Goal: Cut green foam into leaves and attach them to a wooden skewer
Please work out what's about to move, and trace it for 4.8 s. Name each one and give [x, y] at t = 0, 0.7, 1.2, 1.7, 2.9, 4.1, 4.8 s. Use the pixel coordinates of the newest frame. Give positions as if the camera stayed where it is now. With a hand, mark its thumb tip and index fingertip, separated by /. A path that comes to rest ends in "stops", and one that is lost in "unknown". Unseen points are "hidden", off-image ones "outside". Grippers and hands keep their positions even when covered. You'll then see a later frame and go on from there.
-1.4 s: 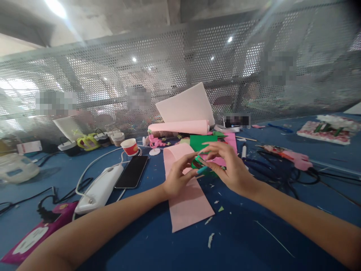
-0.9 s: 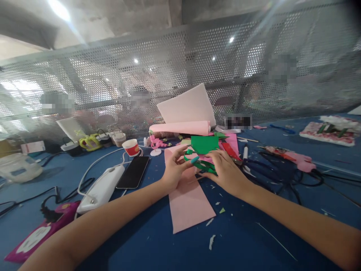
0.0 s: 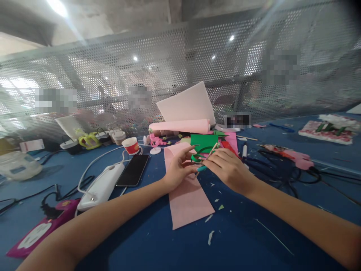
green foam strip: [197, 158] [196, 160] [200, 158] [202, 150] [210, 149] [212, 173] [219, 153]
wooden skewer with pale green tip: [212, 151] [208, 151] [204, 150] [210, 157] hidden hidden hidden
small teal tool: [201, 169] hidden hidden hidden [198, 160] [195, 161] [201, 168]
left hand: [201, 169]/[196, 146] [201, 168]/[199, 155] [196, 161]/[194, 158] [194, 155]/[188, 154] [199, 163]/[198, 153] [195, 161]/[192, 157] [200, 166]/[198, 154]
right hand: [208, 165]/[203, 163] [211, 163]/[201, 162] [219, 149]/[212, 149] [222, 142]/[219, 142] [221, 144]/[221, 143] [204, 178]/[216, 185] [210, 166]/[229, 170]

